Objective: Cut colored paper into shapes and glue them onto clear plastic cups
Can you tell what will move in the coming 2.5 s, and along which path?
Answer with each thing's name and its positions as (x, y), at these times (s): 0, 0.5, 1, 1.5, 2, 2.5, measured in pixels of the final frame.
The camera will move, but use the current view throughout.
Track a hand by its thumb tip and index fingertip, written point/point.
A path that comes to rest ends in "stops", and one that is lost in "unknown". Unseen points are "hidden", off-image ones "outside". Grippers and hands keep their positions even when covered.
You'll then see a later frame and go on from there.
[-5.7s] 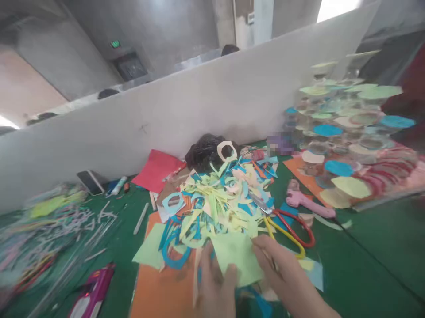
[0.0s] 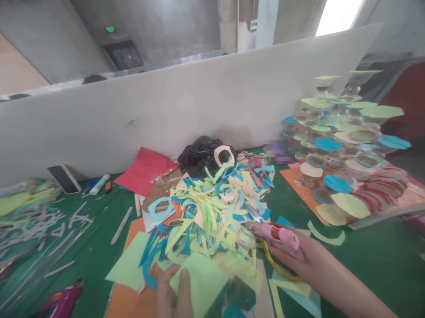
light green paper square: hidden (199, 287) (201, 287) (200, 290) (202, 291) (202, 296)

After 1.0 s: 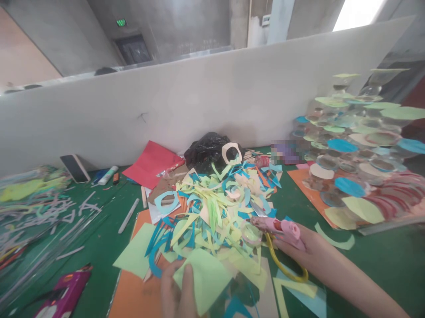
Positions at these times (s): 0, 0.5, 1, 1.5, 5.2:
light green paper square: (205, 279) (205, 282) (206, 284) (206, 288) (208, 292)
left hand: (184, 260)/(183, 264) (183, 262)/(181, 266) (184, 265)/(181, 268) (183, 268)/(181, 271) (184, 270)/(184, 273)

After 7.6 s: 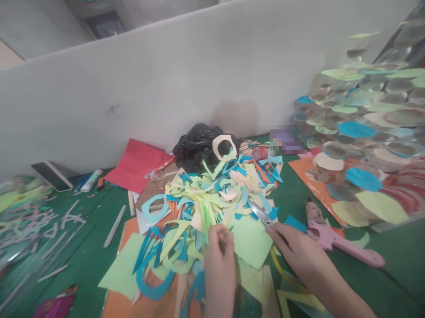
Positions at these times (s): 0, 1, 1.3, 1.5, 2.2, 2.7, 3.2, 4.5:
light green paper square: (251, 241) (241, 239) (236, 249) (238, 253) (237, 256) (239, 247) stops
left hand: (231, 228)/(228, 233) (215, 236)/(213, 229) (204, 247)/(207, 236) (207, 247)/(214, 235) (198, 229)/(208, 229) (216, 237)/(223, 234) (226, 241)/(231, 235) (226, 235)/(230, 231)
right hand: (268, 229)/(275, 243) (238, 258)/(237, 224) (232, 268)/(229, 230) (235, 266)/(235, 229) (234, 278)/(230, 239) (237, 266)/(236, 227) (239, 270)/(236, 231) (239, 264)/(236, 224)

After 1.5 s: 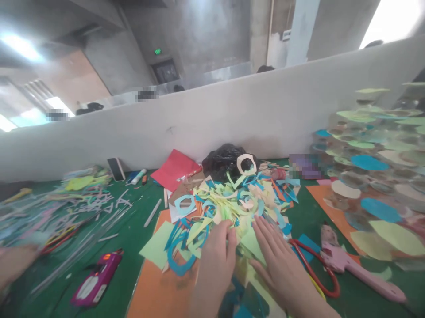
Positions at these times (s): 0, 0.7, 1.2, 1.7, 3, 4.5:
left hand: (230, 229)/(234, 225) (224, 216)/(230, 220) (235, 227)/(241, 228) (243, 231)/(247, 230) (243, 228)/(246, 228) (244, 228)/(245, 227)
right hand: (248, 256)/(252, 222) (247, 266)/(247, 230) (250, 258)/(252, 226) (252, 260)/(252, 229) (252, 254)/(253, 222) (263, 246)/(256, 226)

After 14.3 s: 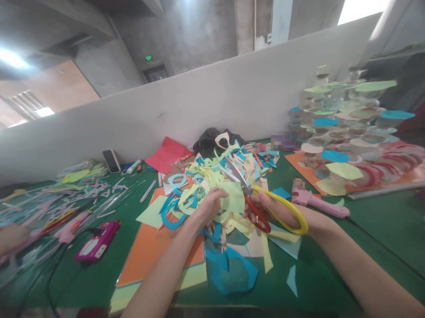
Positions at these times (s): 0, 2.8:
light green paper square: (231, 195) (216, 176)
left hand: (227, 196)/(225, 191) (215, 177)/(214, 171)
right hand: (252, 192)/(246, 216) (244, 197)/(252, 210)

